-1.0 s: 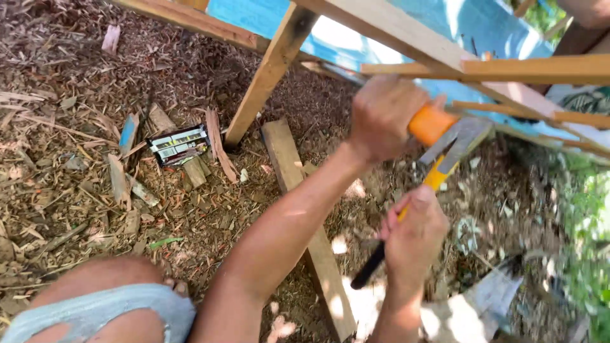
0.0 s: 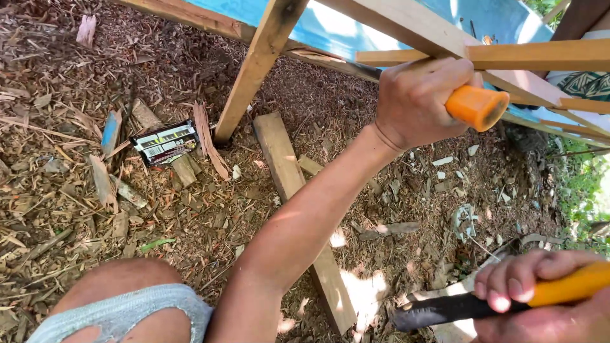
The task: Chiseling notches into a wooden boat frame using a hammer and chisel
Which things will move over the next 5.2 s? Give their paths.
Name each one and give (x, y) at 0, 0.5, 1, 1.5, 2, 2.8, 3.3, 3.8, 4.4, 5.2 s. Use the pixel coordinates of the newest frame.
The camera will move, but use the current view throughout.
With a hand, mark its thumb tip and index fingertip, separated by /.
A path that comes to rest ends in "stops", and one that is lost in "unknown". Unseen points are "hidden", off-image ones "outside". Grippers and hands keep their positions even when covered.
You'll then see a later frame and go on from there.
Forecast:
chisel with orange handle: (438, 95) (425, 93) (422, 82) (405, 108) (435, 111) (410, 83) (404, 72) (396, 85) (404, 105) (386, 100)
claw hammer with yellow and black handle: (567, 289) (456, 197) (449, 188) (440, 197) (517, 231) (436, 184) (425, 181) (419, 183) (491, 235) (496, 282)
left hand: (471, 86)/(466, 94) (471, 76)/(457, 91) (487, 83)/(454, 85) (456, 102)/(432, 116) (481, 107)/(459, 113) (461, 64)/(439, 80) (474, 91)/(435, 84) (438, 89)/(423, 97) (461, 103)/(438, 104) (431, 99)/(421, 93)
right hand: (582, 272)/(551, 277) (473, 199)/(440, 210) (459, 191)/(422, 212) (439, 192)/(408, 220) (548, 238)/(476, 243) (440, 182)/(407, 204) (427, 189)/(396, 210) (419, 184)/(387, 202) (520, 243)/(455, 239) (528, 291)/(493, 265)

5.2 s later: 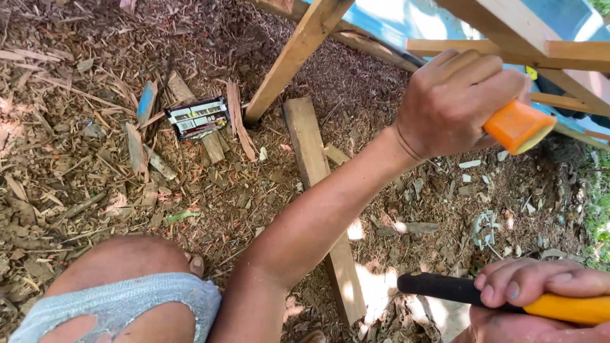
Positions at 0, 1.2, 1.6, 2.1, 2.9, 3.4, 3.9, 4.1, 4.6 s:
chisel with orange handle: (467, 97) (462, 94) (478, 90) (491, 105) (466, 67) (424, 103) (482, 95) (479, 94) (470, 80)
claw hammer with yellow and black handle: (567, 308) (471, 194) (550, 284) (560, 271) (512, 204) (491, 193) (563, 258) (574, 284) (596, 297)
left hand: (529, 100)/(511, 92) (526, 109)/(507, 91) (544, 122)/(515, 82) (559, 102)/(538, 99) (526, 64)/(500, 54) (488, 111)/(461, 118) (550, 98)/(529, 85) (538, 82)/(522, 83) (527, 72)/(511, 70)
right hand: outside/(560, 288) (474, 195)/(444, 203) (538, 254)/(500, 268) outside/(541, 252) (544, 209)/(493, 215) (511, 194)/(459, 211) outside/(550, 247) outside/(571, 266) (601, 271)/(573, 268)

